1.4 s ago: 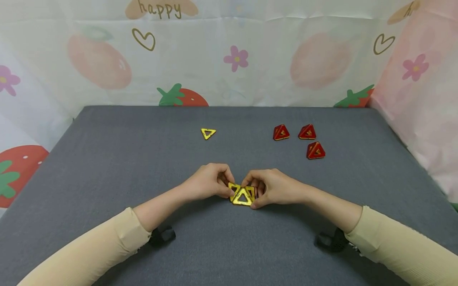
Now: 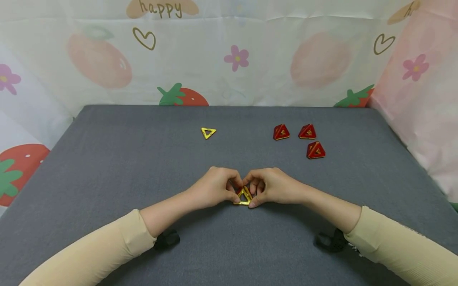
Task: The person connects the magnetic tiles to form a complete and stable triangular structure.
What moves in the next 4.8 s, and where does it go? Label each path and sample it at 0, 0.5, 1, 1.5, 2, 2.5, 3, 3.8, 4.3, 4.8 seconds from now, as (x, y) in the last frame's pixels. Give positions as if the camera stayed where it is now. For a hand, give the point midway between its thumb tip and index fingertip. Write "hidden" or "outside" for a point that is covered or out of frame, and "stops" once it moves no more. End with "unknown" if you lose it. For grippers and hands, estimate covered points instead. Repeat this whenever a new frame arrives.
left hand: (238, 193) (238, 193) (235, 197) (233, 197) (227, 179) (213, 143) (203, 126) (207, 132) stops

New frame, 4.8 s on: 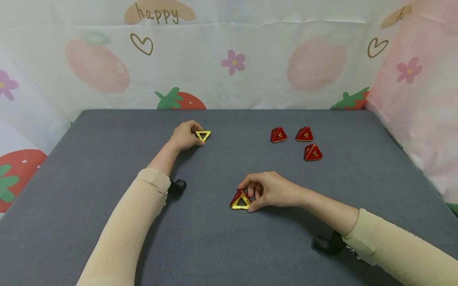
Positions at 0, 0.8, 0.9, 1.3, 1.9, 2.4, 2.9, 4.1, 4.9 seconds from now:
yellow and red triangular magnetic tile: (203, 135) (210, 138) (215, 138) (227, 148) (239, 169) (243, 197) (242, 203) hidden hidden
left hand: (202, 136) (208, 134) (212, 136) (225, 147) (234, 164) (239, 190) (241, 196) (235, 198) (234, 200)

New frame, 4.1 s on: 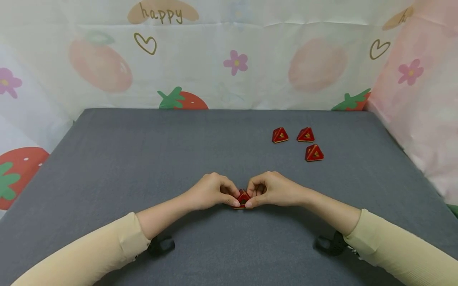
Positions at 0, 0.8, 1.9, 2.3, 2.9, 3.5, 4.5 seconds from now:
red and yellow magnetic tile pyramid: (243, 199) (243, 199) (244, 194) (252, 172) (276, 147) (288, 147) hidden
left hand: (236, 198) (235, 199) (238, 193) (246, 173) (267, 149) (278, 148) unknown
right hand: (244, 200) (245, 201) (245, 194) (252, 175) (273, 146) (285, 145) unknown

